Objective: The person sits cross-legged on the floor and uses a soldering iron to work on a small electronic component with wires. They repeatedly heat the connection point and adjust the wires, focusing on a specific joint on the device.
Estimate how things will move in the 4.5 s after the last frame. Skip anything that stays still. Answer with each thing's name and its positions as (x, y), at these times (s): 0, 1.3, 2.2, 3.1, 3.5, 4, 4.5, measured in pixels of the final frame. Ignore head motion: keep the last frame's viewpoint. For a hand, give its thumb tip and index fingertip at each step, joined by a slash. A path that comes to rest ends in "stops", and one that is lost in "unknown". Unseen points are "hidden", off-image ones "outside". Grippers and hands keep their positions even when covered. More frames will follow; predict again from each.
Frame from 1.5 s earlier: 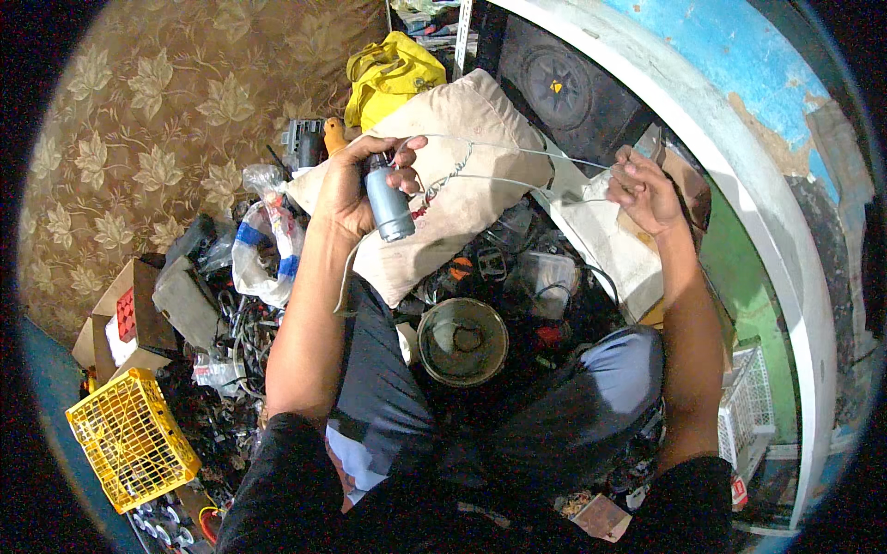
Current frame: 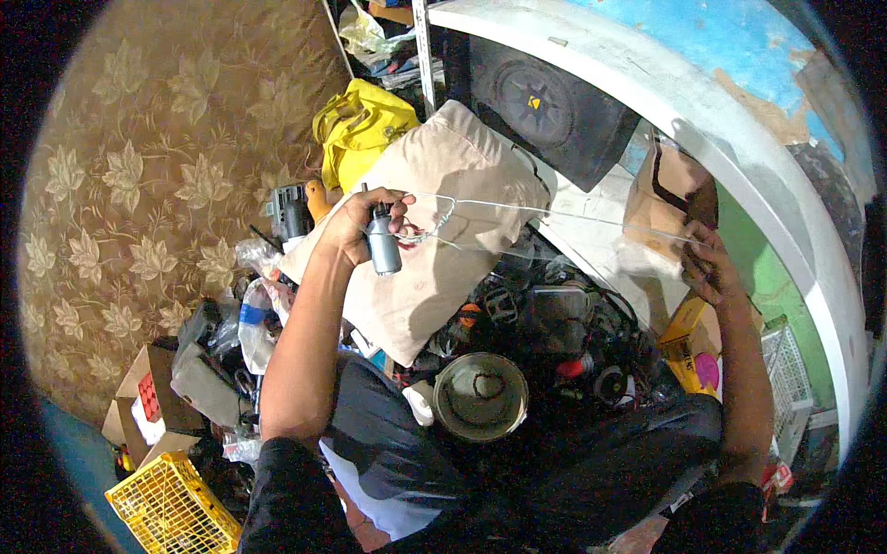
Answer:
small grey cylindrical motor with attached wires: (383, 247) (434, 277) (433, 285) (457, 300) stops
left hand: (398, 196)/(408, 198) (471, 214)/(486, 221) (469, 231)/(479, 235) (505, 249)/(513, 255) (496, 253)/(507, 257) (495, 241)/(505, 244) (499, 249)/(508, 254)
right hand: (694, 235)/(689, 229) (536, 250)/(523, 244) (542, 268)/(531, 258) (518, 251)/(518, 230) (529, 251)/(522, 247) (534, 253)/(535, 245) (528, 252)/(542, 246)

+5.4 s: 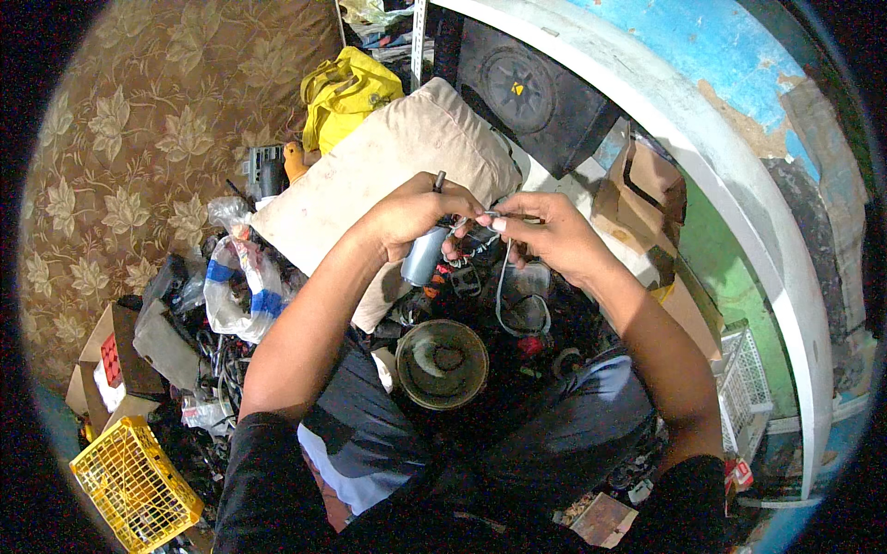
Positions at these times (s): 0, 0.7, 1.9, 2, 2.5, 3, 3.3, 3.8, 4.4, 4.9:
small grey cylindrical motor with attached wires: (425, 255) (426, 248) (422, 259) (423, 259) (400, 236) (387, 223) (358, 201) (338, 185) (343, 199) (397, 222)
left hand: (476, 215)/(482, 223) (472, 196)/(481, 204) (484, 221)/(488, 233) (485, 224)/(489, 236) (453, 187)/(457, 198) (433, 171)/(439, 181) (381, 140)/(391, 146) (335, 125)/(347, 125) (366, 142)/(375, 149) (435, 163)/(440, 172)
right hand: (493, 223)/(492, 226) (509, 213)/(502, 206) (516, 210)/(503, 204) (523, 202)/(513, 194) (597, 154)/(586, 151) (668, 157)/(633, 138) (674, 168)/(660, 149) (645, 156)/(635, 148) (617, 184)/(613, 176) (500, 207)/(480, 191)

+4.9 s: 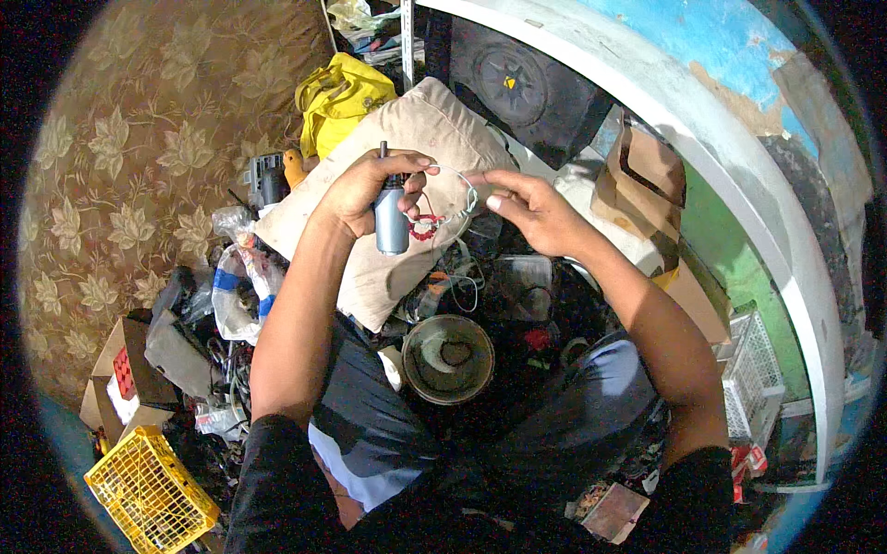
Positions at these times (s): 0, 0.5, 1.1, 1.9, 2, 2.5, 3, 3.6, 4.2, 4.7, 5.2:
small grey cylindrical motor with attached wires: (391, 220) (394, 226) (392, 222) (401, 228) (410, 232) (430, 243) (432, 251) (422, 251) (416, 244) (422, 254) (414, 248)
left hand: (424, 160)/(430, 168) (431, 166)/(438, 174) (423, 161)/(433, 167) (445, 177)/(443, 179) (454, 182)/(452, 185) (475, 189)/(476, 190) (486, 198)/(486, 204) (479, 205)/(481, 212) (473, 199)/(470, 206) (478, 215)/(478, 219) (472, 208)/(472, 213)
right hand: (492, 199)/(472, 184) (497, 213)/(495, 227) (550, 206)/(556, 193) (533, 182)/(530, 196) (528, 177)/(517, 180) (502, 191)/(501, 184) (494, 198)/(499, 181) (512, 208)/(508, 202) (519, 218)/(511, 204) (529, 172)/(528, 177) (617, 130)/(573, 132)

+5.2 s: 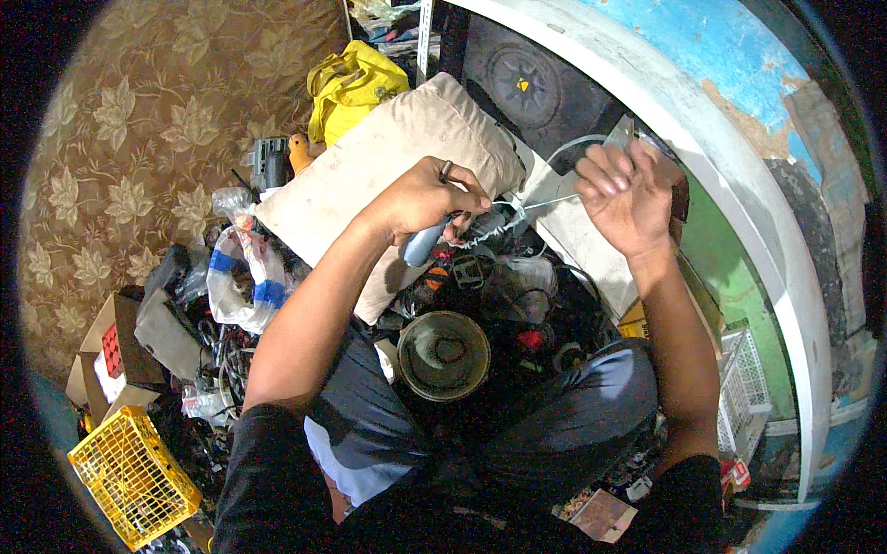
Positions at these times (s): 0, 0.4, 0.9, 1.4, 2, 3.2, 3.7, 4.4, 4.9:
small grey cylindrical motor with attached wires: (423, 241) (405, 220) (361, 198) (335, 178) (407, 223) (419, 252) (427, 249) (422, 245) (398, 225)
left hand: (482, 206)/(482, 210) (456, 180)/(456, 184) (399, 148)/(400, 150) (346, 121)/(350, 121) (461, 176)/(458, 181) (479, 218)/(480, 220) (487, 212)/(490, 214) (485, 210)/(483, 210) (452, 181)/(448, 185)
right hand: (633, 140)/(590, 139) (698, 134)/(631, 101) (699, 153)/(677, 129) (648, 184)/(639, 189) (506, 210)/(495, 207) (499, 231)/(503, 218) (502, 222)/(500, 197) (562, 168)/(550, 165) (729, 142)/(680, 105)

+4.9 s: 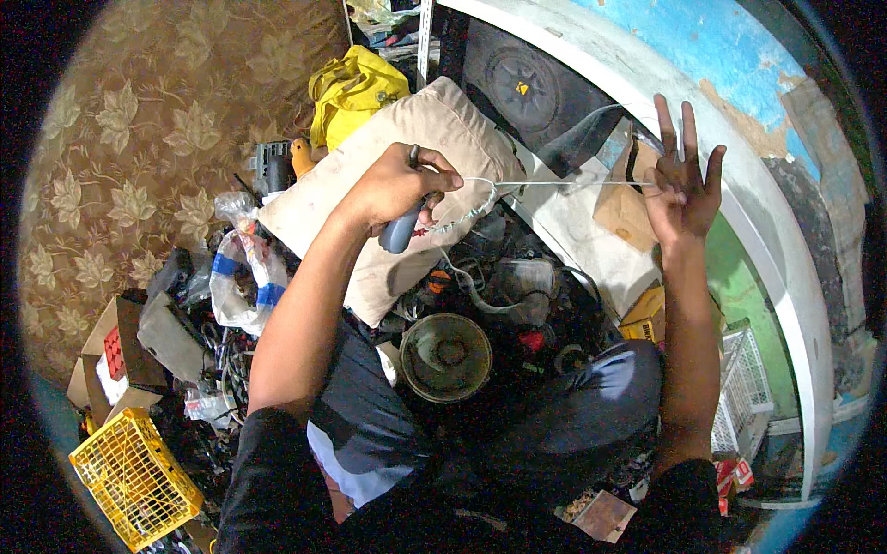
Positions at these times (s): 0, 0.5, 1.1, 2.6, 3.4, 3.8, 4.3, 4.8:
small grey cylindrical motor with attached wires: (401, 227) (361, 194) (362, 198) (420, 255) (432, 258) (438, 262) (429, 257) (403, 254)
left hand: (454, 184)/(450, 187) (383, 138)/(387, 139) (391, 138)/(395, 141) (484, 225)/(484, 228) (495, 222)/(495, 230) (502, 226)/(503, 217) (495, 218)/(497, 214) (466, 229)/(467, 232)
right hand: (727, 142)/(679, 107) (659, 165)/(652, 157) (591, 241)/(592, 239) (574, 208)/(564, 203) (510, 227)/(516, 218) (509, 234)/(510, 208) (540, 206)/(535, 196) (678, 135)/(654, 109)

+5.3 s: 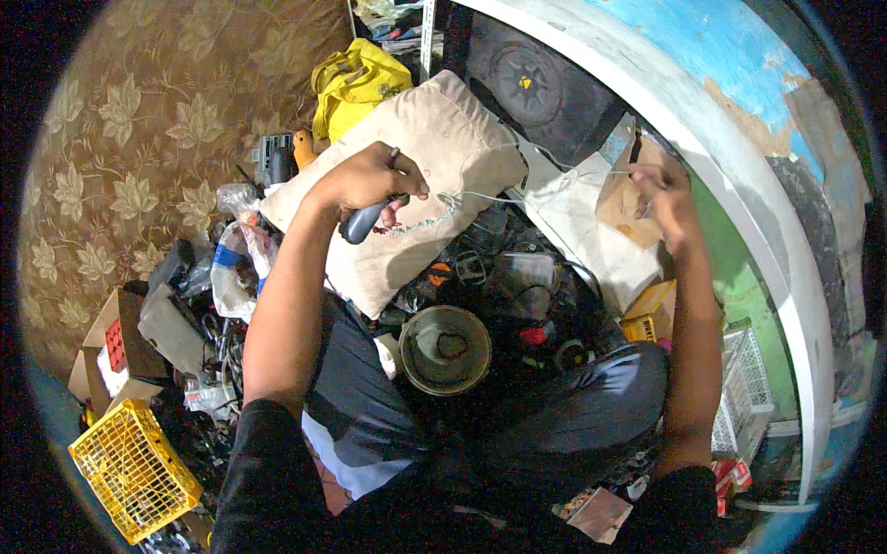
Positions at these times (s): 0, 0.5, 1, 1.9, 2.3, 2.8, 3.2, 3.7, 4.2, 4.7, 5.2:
small grey cylindrical motor with attached wires: (364, 220) (426, 229) (424, 230) (437, 235) (455, 222) (483, 194) (513, 201) (535, 195) (533, 203) (525, 207) (515, 210)
left hand: (420, 192)/(422, 197) (480, 180)/(482, 187) (477, 174)/(476, 186) (486, 178)/(487, 188) (473, 151)/(479, 157) (468, 137)/(478, 138) (449, 116)/(503, 120) (481, 146)/(490, 151) (498, 169)/(513, 156) (502, 168)/(506, 161) (483, 158)/(479, 154)
right hand: (639, 175)/(636, 165) (533, 185)/(521, 176) (509, 220)/(494, 222) (564, 165)/(555, 174) (534, 173)/(529, 181) (498, 154)/(497, 153) (530, 153)/(517, 164) (550, 147)/(543, 154) (543, 161)/(545, 161) (536, 164)/(537, 161) (527, 162)/(528, 170)

